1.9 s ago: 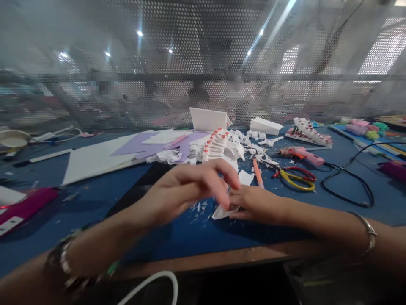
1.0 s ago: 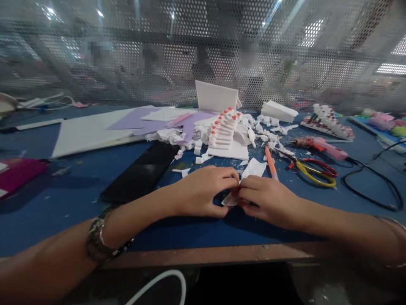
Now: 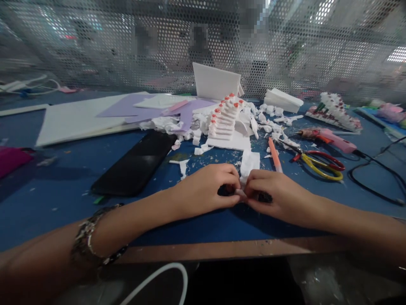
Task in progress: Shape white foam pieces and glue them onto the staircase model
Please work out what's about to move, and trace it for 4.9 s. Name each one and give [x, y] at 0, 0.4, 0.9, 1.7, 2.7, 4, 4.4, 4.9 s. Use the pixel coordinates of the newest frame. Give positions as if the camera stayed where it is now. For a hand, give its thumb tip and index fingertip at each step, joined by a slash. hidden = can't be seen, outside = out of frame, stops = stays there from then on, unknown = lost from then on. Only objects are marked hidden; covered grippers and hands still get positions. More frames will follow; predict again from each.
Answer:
left hand: [240, 197]/[238, 198] [238, 197]/[235, 198] [234, 196]/[241, 191] [240, 201]/[239, 203] [238, 198]/[235, 202] [238, 200]/[235, 203] [237, 201]/[236, 206] [245, 205]/[238, 201]

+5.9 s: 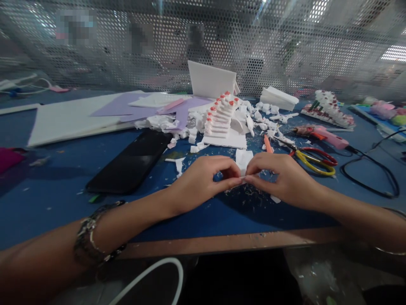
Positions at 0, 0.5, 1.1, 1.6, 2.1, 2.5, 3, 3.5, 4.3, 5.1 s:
thin white foam strip: [244, 163] [246, 169] [254, 178] [251, 175] [252, 175] [252, 177] [252, 174] [258, 160] [257, 172] [252, 176]
left hand: [244, 183]/[238, 184] [245, 172]/[237, 178] [245, 167]/[245, 171] [247, 165]/[245, 171] [249, 167]/[249, 166] [248, 171]/[249, 172] [247, 166]/[248, 163] [238, 155]/[234, 162] [248, 167]/[247, 168] [248, 169]/[249, 170]
right hand: [248, 178]/[251, 183] [249, 173]/[246, 159] [250, 173]/[245, 168] [256, 168]/[248, 166] [254, 167]/[253, 169] [251, 165]/[255, 166] [254, 164]/[256, 165] [266, 148]/[263, 138] [249, 170]/[243, 165] [256, 170]/[250, 169]

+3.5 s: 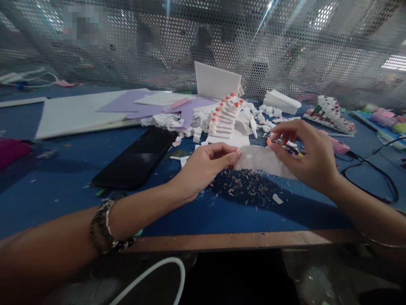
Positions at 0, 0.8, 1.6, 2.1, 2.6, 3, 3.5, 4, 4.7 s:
thin white foam strip: [263, 160] [261, 173] [256, 176] [257, 179] [260, 177] [260, 180] [262, 180] [263, 180] [266, 184]
left hand: [243, 155]/[239, 162] [253, 167]/[252, 168] [253, 169]/[253, 170] [255, 175]/[254, 177] [251, 172]/[254, 174] [255, 175]/[252, 166] [256, 169]/[253, 169] [260, 174]/[257, 170] [260, 177]/[256, 172]
right hand: [271, 149]/[268, 139] [254, 170]/[248, 164] [260, 171]/[254, 169] [260, 170]/[260, 170] [256, 169]/[259, 167] [258, 167]/[260, 170] [259, 165]/[261, 169] [258, 166]/[259, 168] [260, 173]/[263, 173]

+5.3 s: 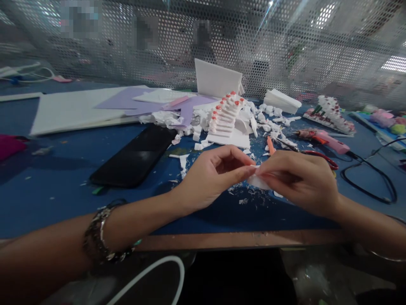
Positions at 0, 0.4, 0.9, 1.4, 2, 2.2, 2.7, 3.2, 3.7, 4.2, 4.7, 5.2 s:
thin white foam strip: [260, 181] [259, 179] [258, 180] [259, 182] [263, 177] [262, 178] [264, 175] [269, 177] [267, 180] [266, 183] [264, 176] [270, 192]
left hand: [255, 170]/[250, 169] [254, 170]/[249, 169] [258, 173]/[251, 173] [257, 176]/[252, 173] [258, 177]/[259, 172] [258, 178]/[258, 158] [258, 173]/[251, 172] [262, 179]/[265, 179] [259, 183]/[260, 186] [256, 180]/[255, 185] [255, 173]/[251, 178] [254, 177]/[251, 177]
right hand: [263, 176]/[256, 175] [265, 178]/[256, 173] [267, 178]/[261, 174] [262, 173]/[263, 173] [260, 172]/[265, 170] [262, 171]/[261, 172] [264, 171]/[264, 172] [265, 174]/[266, 173] [259, 181]/[266, 177] [261, 176]/[262, 175] [266, 170]/[262, 171] [259, 172]/[249, 167]

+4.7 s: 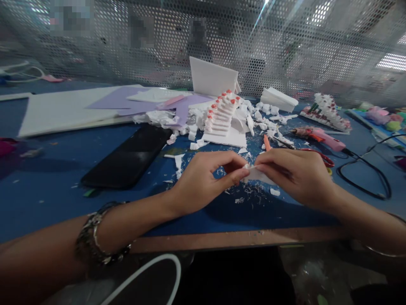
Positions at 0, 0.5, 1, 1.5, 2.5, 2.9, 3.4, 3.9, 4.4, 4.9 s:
thin white foam strip: [259, 175] [265, 191] [271, 188] [261, 176] [245, 180] [260, 175] [260, 172] [262, 175] [246, 171] [244, 163]
left hand: [250, 172]/[246, 177] [249, 176]/[247, 176] [248, 175]/[245, 174] [248, 167]/[245, 173] [251, 170]/[251, 167] [256, 172]/[247, 173] [229, 156]/[221, 158] [217, 156]/[222, 166] [224, 175]/[233, 177] [220, 184]/[224, 183]
right hand: [261, 168]/[257, 170] [254, 171]/[244, 166] [255, 172]/[250, 167] [257, 174]/[248, 172] [255, 179]/[243, 174] [251, 173]/[246, 170] [275, 166]/[267, 178] [283, 172]/[278, 185] [249, 179]/[247, 162] [239, 180]/[238, 184]

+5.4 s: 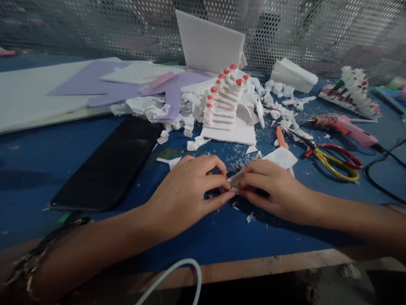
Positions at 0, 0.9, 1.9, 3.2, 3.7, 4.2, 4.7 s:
thin white foam strip: [261, 167] [263, 167] [266, 166] [245, 155] [243, 157] stops
left hand: [232, 191]/[226, 193] [230, 188]/[224, 191] [231, 187]/[232, 187] [251, 194]/[245, 196] [247, 195]/[242, 199] [247, 195]/[243, 198] [243, 193]/[238, 198]
right hand: [243, 191]/[242, 193] [241, 191]/[245, 194] [249, 189]/[246, 191] [262, 191]/[265, 197] [257, 194]/[255, 197] [256, 195]/[255, 197] [253, 193]/[256, 195]

